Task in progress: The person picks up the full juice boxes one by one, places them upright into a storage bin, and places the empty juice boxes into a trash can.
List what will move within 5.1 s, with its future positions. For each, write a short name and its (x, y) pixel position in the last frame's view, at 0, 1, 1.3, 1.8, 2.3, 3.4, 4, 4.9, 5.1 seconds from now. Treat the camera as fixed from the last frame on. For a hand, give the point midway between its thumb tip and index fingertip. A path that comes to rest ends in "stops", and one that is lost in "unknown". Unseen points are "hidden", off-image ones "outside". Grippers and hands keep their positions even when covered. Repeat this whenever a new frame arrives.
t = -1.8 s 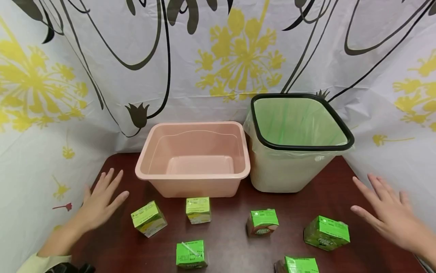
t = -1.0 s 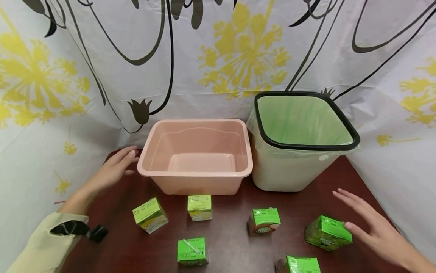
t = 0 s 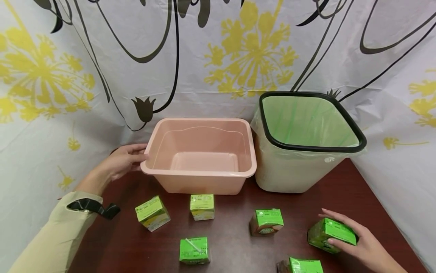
green juice box: (332, 236) (335, 223) (335, 216) (321, 199) (299, 175) (228, 118) (206, 115) (193, 132) (193, 133)
right hand: (330, 225) (333, 212) (332, 204) (316, 186) (292, 160) (219, 101) (196, 101) (186, 121) (186, 124)

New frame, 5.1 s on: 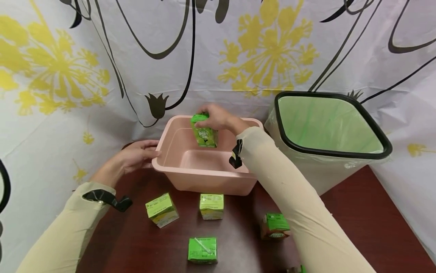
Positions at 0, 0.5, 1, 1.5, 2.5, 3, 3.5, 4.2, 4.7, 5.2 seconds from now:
green juice box: (205, 131) (199, 139) (200, 146) stops
red and green juice box: (296, 270) (296, 270) (296, 270) (296, 270) (296, 270) (296, 270) (296, 270) (296, 270) outside (319, 271)
right hand: (199, 122) (198, 132) (200, 140) (202, 141) (212, 158) (271, 210) (328, 255) (314, 268) outside (311, 262)

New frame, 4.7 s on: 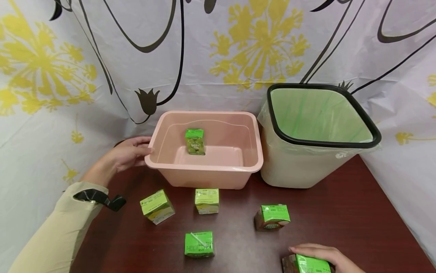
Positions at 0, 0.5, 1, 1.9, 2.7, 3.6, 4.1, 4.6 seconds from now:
red and green juice box: (307, 265) (310, 259) (321, 244) (310, 177) (252, 116) (219, 105) (214, 120) (214, 133)
right hand: (306, 264) (305, 252) (318, 230) (307, 161) (243, 97) (209, 94) (205, 113) (207, 127)

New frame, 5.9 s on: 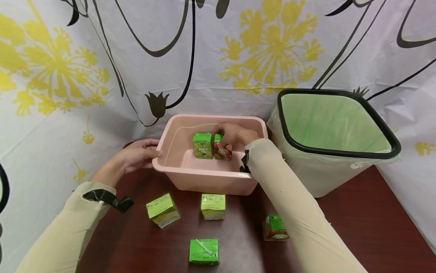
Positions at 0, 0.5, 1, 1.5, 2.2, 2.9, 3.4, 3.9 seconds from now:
right hand: (221, 142) (211, 126) (213, 152) (254, 185) (298, 217) (285, 222) (277, 224) (276, 222)

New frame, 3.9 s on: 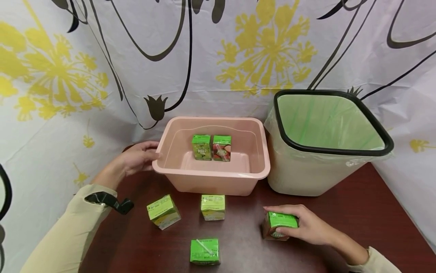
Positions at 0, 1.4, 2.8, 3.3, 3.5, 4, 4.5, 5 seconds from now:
red and green juice box: (280, 226) (282, 181) (212, 120) (209, 129) (210, 133) (208, 142) (208, 147) (209, 155)
right hand: (275, 220) (272, 167) (202, 109) (200, 118) (201, 124) (202, 133) (201, 140) (202, 147)

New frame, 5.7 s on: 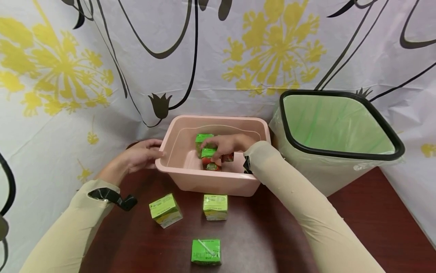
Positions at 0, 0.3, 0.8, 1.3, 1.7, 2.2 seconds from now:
right hand: (210, 157) (210, 155) (210, 150) (204, 137) (207, 151) (233, 178)

